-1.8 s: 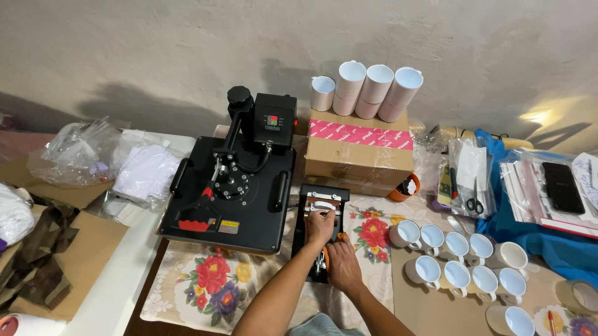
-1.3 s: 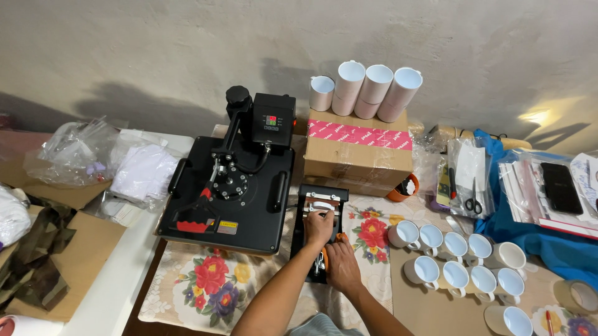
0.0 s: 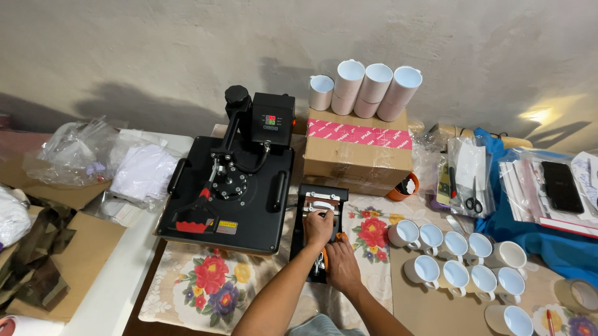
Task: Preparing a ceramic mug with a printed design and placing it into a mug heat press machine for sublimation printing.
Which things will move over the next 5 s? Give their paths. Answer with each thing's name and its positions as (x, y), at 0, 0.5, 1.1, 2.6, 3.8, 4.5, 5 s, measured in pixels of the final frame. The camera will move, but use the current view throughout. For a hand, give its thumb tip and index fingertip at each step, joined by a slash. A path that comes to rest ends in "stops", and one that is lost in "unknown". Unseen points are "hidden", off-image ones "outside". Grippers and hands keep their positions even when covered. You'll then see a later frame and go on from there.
black mug press lever: (321, 217) (322, 216) (322, 216) (321, 216) (321, 216) (321, 217) (317, 293)
left hand: (330, 211)/(325, 226) (329, 210)/(325, 226) (328, 210)/(325, 226) (327, 211)/(325, 225) (328, 211)/(326, 225) (328, 211)/(326, 225) (319, 283)/(326, 305)

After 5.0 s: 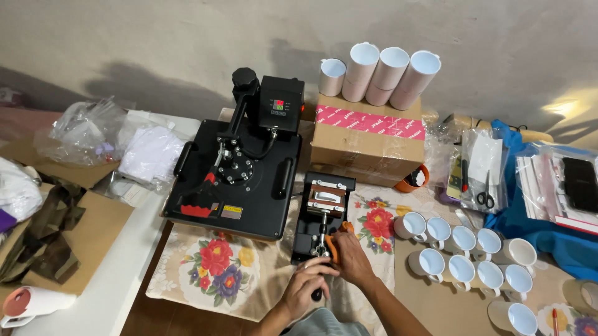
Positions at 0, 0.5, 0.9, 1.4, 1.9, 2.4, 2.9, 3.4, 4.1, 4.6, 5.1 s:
white ceramic mug: (327, 198) (327, 198) (323, 201) (335, 206) (372, 249) (399, 303) (448, 303) (454, 300) (460, 302) (461, 299) (466, 308)
orange cloth: (337, 242) (364, 217) (334, 203) (339, 209) (380, 262) (430, 315) (449, 327) (463, 320) (471, 320) (472, 324) outside
brown heat-resistant sheet: (315, 195) (315, 195) (319, 199) (324, 203) (373, 222) (378, 227) stops
black mug press lever: (318, 289) (314, 289) (314, 288) (313, 289) (317, 287) (298, 283) stops
left hand: (321, 276)/(327, 298) (290, 314)/(325, 297) (302, 317)/(320, 306) (309, 312)/(314, 311) (335, 309)/(334, 312) (368, 304)/(371, 302) (396, 326)/(398, 327) (398, 335)/outside outside outside outside
right hand: (325, 255)/(331, 240) (367, 221)/(372, 217) (321, 201)/(321, 202) (341, 208)/(333, 202) (388, 269)/(389, 261) (419, 313)/(416, 305) (437, 326)/(443, 325) (448, 324)/(458, 322) (459, 327)/(467, 332) (460, 325)/(470, 330) outside

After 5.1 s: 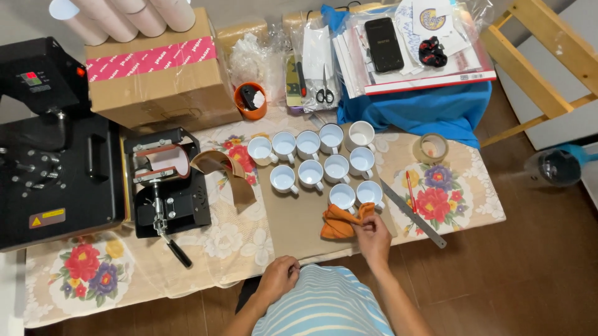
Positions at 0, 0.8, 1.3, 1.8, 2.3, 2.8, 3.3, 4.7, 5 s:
white ceramic mug: (79, 21) (79, 21) (79, 21) (79, 21) (79, 21) (79, 21) (79, 21) (73, 235) (96, 257)
orange cloth: (343, 221) (250, 241) (219, 229) stops
brown heat-resistant sheet: (225, 171) (225, 171) (218, 167) (164, 191) (138, 203) (132, 201) (138, 224) (101, 234) (108, 274)
left hand: (297, 270)/(298, 271) (246, 270)/(246, 271) (203, 276)/(202, 276) (145, 213)/(146, 196) (137, 192)/(137, 210) (131, 190)/(139, 205) (133, 223)/(145, 217) (118, 216)/(119, 226) (134, 244)/(146, 243)
right hand: (354, 225)/(361, 226) (263, 216)/(270, 199) (243, 166)/(231, 141) (195, 174)/(199, 172) (165, 182)/(164, 183) (161, 178)/(160, 179) (152, 63)/(161, 58) (87, 254)/(109, 220) (105, 271)/(113, 227)

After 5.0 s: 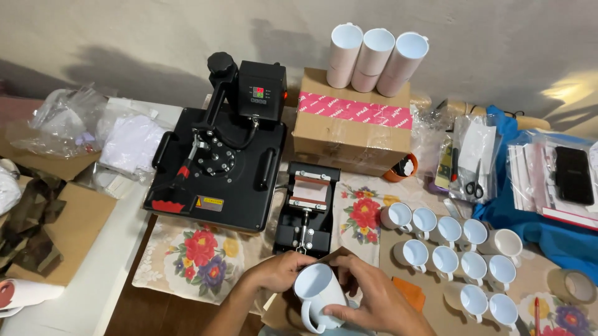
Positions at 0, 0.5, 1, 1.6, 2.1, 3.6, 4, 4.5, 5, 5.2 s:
white ceramic mug: (320, 294) (325, 275) (339, 260) (341, 246) (329, 256) (333, 259) (332, 259) (330, 241) (316, 234) (304, 219)
brown heat-resistant sheet: (297, 303) (307, 296) (321, 289) (322, 256) (326, 263) (327, 264) (326, 263) (324, 242) (314, 237) (304, 223)
left hand: (308, 277)/(318, 280) (309, 270)/(321, 261) (320, 249)/(334, 235) (340, 282)/(334, 234) (327, 262)/(335, 239) (346, 277)/(345, 237) (340, 271)/(337, 236) (346, 235)/(327, 220) (341, 245)/(318, 214) (325, 232)/(298, 200)
right hand: (323, 311)/(329, 266) (330, 296)/(333, 272) (353, 240)/(347, 240) (359, 232)/(352, 226) (334, 248)/(339, 250) (338, 265)/(353, 260) (337, 265)/(349, 256) (336, 230)/(349, 230) (326, 234)/(339, 231) (316, 220)/(329, 220)

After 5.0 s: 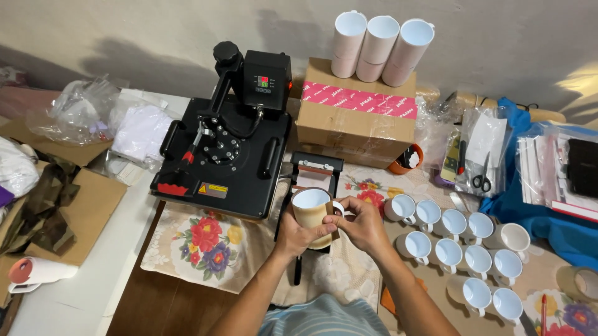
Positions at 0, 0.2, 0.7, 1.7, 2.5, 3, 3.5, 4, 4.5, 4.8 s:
white ceramic mug: (313, 216) (305, 203) (302, 171) (350, 192) (348, 192) (338, 186) (328, 184) (317, 184) (309, 183) (306, 180)
brown heat-resistant sheet: (313, 221) (304, 207) (298, 177) (348, 199) (351, 197) (342, 192) (332, 189) (315, 183) (303, 181) (301, 179)
left hand: (339, 228)/(318, 199) (324, 216)/(299, 185) (274, 136)/(260, 129) (288, 118)/(267, 93) (305, 265)/(291, 266) (312, 267)/(308, 271) (308, 271)/(307, 276) (309, 272)/(303, 283) stops
right hand: (325, 218)/(338, 216) (316, 205)/(329, 205) (313, 175)/(322, 179) (352, 197)/(365, 201) (345, 202)/(354, 196) (340, 198)/(347, 194) (337, 194)/(337, 186) (314, 190)/(325, 183) (309, 184)/(312, 181) (301, 185)/(310, 180)

